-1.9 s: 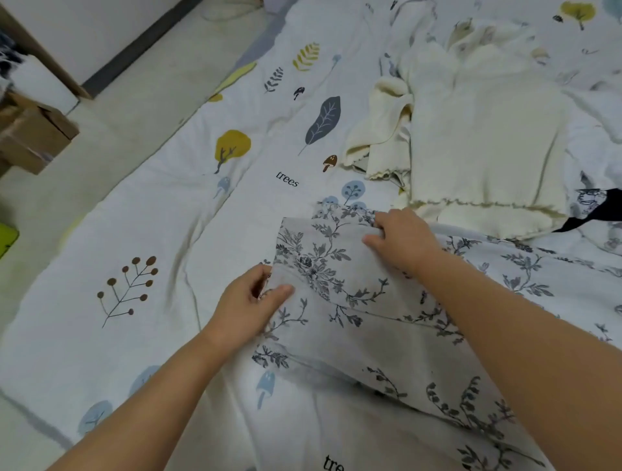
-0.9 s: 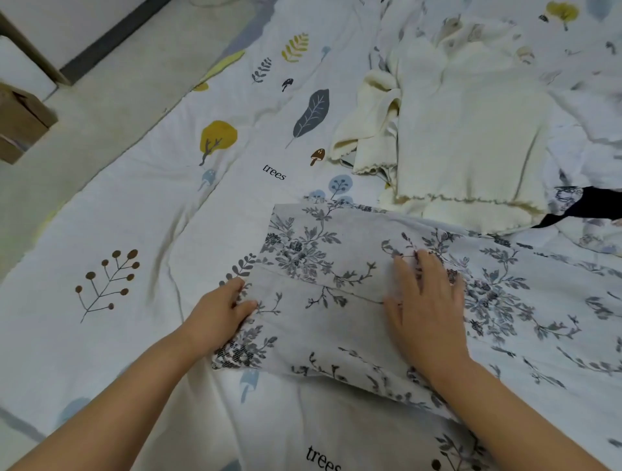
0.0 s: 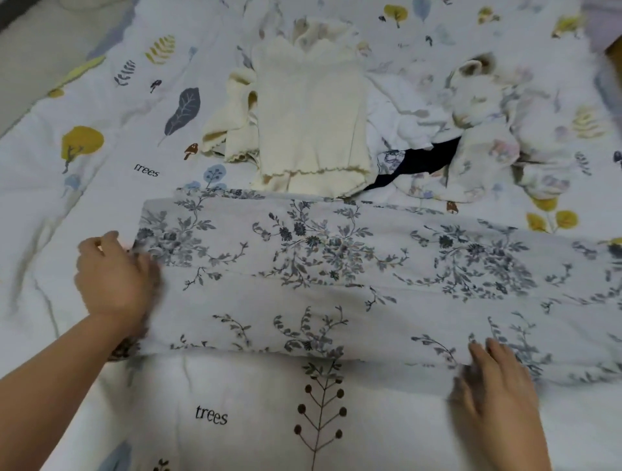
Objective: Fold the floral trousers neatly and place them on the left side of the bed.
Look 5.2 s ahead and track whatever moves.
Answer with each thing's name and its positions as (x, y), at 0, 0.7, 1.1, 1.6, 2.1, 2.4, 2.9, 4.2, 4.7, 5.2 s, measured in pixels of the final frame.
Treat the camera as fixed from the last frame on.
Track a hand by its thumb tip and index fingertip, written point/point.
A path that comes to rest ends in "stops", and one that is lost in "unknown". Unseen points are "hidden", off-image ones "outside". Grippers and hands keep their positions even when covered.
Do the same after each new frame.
grey floral trousers: (408, 291) (392, 292) (380, 295) (361, 283) (310, 278) (323, 269) (328, 274) (536, 305) (508, 303) (518, 303)
left hand: (139, 252)/(112, 236) (282, 272)/(259, 235) (269, 272)/(253, 242) (152, 225)/(143, 240) (173, 203)/(165, 206) (185, 206)/(182, 201) (180, 205)/(172, 201) (523, 231)/(507, 208) (376, 202)/(368, 200) (418, 229)/(401, 195)
right hand: (458, 368)/(476, 362) (410, 287)/(430, 249) (396, 292)/(418, 262) (233, 278)/(233, 250) (303, 188)/(314, 188) (151, 280)/(170, 252) (153, 339)/(153, 316) (498, 356)/(537, 357) (528, 341)/(552, 331) (463, 233)/(476, 208)

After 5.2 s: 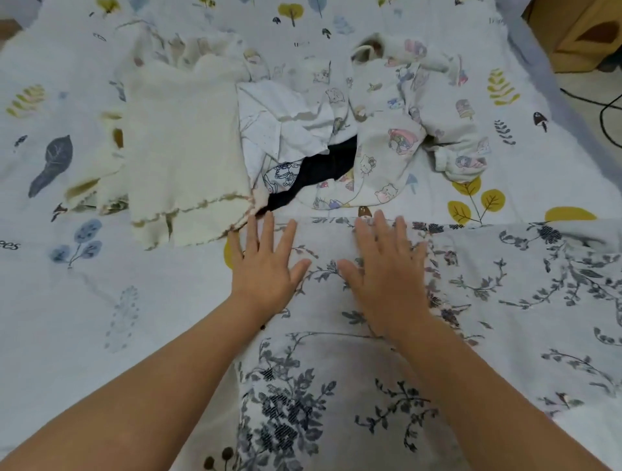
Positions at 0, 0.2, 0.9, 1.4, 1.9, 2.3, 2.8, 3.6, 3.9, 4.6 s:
grey floral trousers: (428, 320) (393, 320) (393, 332) (390, 340) (399, 333) (414, 334) (423, 326) (413, 294) (422, 293) (527, 317)
left hand: (309, 253)/(290, 215) (301, 260)/(288, 223) (241, 257)/(233, 277) (239, 241)/(216, 252) (305, 275)/(294, 238) (341, 271)/(333, 225) (357, 272)/(353, 235) (578, 280)/(591, 246) (567, 286)/(574, 250) (502, 94)/(589, 176)
right hand: (344, 253)/(366, 215) (349, 263)/(365, 222) (239, 448)/(233, 451) (252, 433)/(248, 439) (295, 345)/(313, 306) (361, 298)/(385, 269) (379, 305)/(395, 276) outside outside (538, 325)/(530, 271)

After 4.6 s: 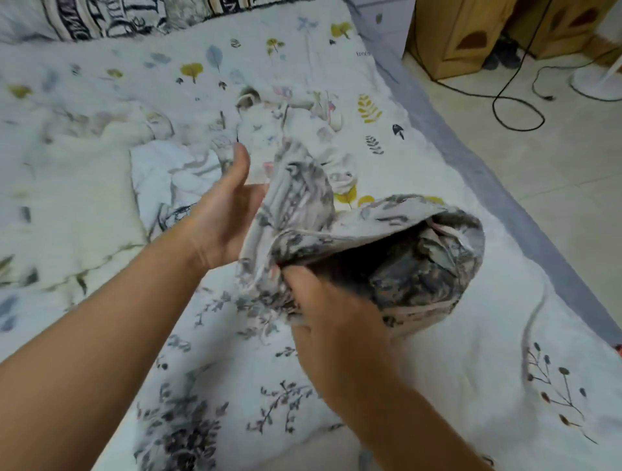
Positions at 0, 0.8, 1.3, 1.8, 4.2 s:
grey floral trousers: (292, 301) (235, 362) (233, 361) (223, 359) (154, 373)
left hand: (250, 142)/(316, 189) (171, 307)/(160, 329) (200, 313)/(188, 321) (181, 304)/(182, 264) (115, 314)/(97, 301)
right hand: (298, 305)/(281, 267) (254, 368)/(279, 319) (227, 437)/(178, 391) (243, 333)/(253, 304) outside/(83, 444)

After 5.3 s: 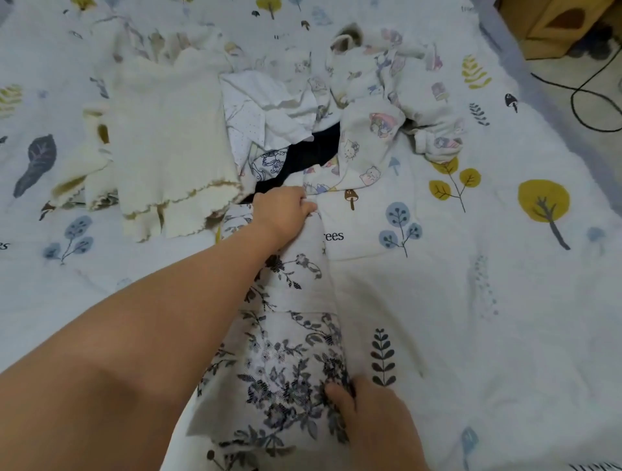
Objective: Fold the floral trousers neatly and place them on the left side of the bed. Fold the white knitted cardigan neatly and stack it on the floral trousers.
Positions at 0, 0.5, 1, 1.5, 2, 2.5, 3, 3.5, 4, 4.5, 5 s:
grey floral trousers: (287, 320) (285, 324) (279, 324) (279, 326) (186, 330) outside outside outside outside outside outside
left hand: (313, 197)/(298, 205) (307, 196)/(291, 174) (260, 253)/(228, 221) (251, 301)/(236, 303) (77, 343)/(117, 305) outside outside outside outside outside outside
right hand: (323, 369)/(344, 390) (349, 385)/(357, 355) (298, 307)/(324, 265) (276, 309)/(306, 293) (173, 325)/(215, 292) outside outside outside outside outside outside

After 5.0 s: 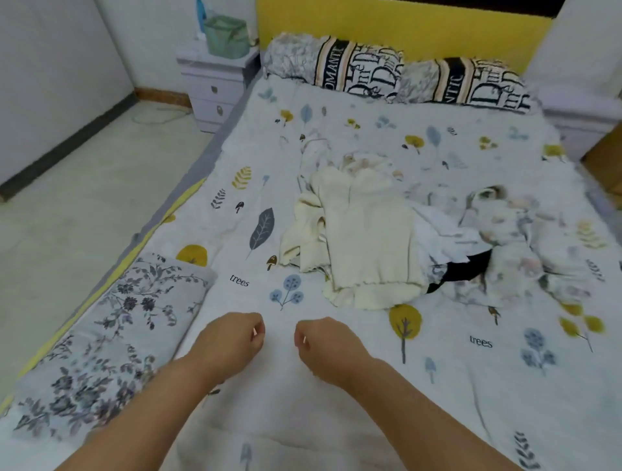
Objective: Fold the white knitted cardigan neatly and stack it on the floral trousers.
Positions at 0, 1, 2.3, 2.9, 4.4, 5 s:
cream-white knitted cardigan: (364, 238) (386, 231) (419, 327) (427, 334) (594, 328) outside
left hand: (262, 324)/(264, 331) (375, 247)/(368, 233) (459, 366)/(461, 357) (419, 313)/(418, 317) (530, 255)/(519, 262) outside/(586, 151)
right hand: (307, 336)/(298, 337) (415, 238)/(424, 215) (475, 354)/(469, 349) (412, 327)/(416, 318) outside outside

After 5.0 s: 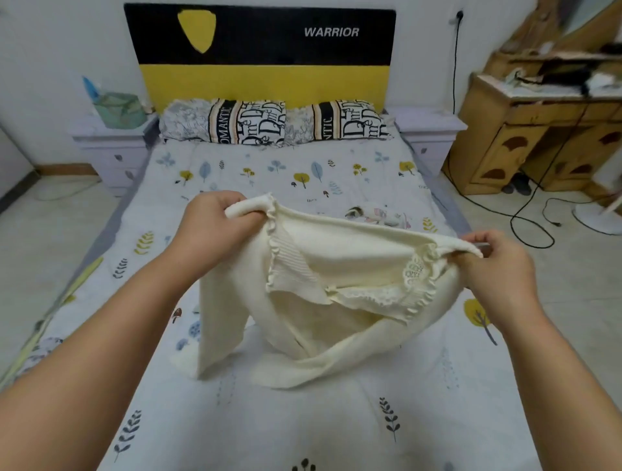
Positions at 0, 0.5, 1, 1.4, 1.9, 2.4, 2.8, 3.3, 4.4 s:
cream-white knitted cardigan: (326, 296) (285, 433) outside (326, 454) (338, 399) (341, 396) (342, 391) (351, 393) (333, 408)
left hand: (263, 212)/(253, 225) (150, 255)/(146, 245) (68, 418)/(149, 351) (281, 323)/(267, 332) (312, 290)/(302, 295) (338, 327)/(337, 313) (383, 368)/(385, 365) (418, 353)/(421, 336) (355, 372)/(348, 374)
right hand: (458, 251)/(451, 242) (529, 295)/(519, 302) outside/(511, 440) (439, 360)/(444, 372) (419, 315)/(417, 312) (397, 341)/(407, 330) (425, 391)/(426, 381) (446, 432)/(457, 442) (355, 441)/(362, 434)

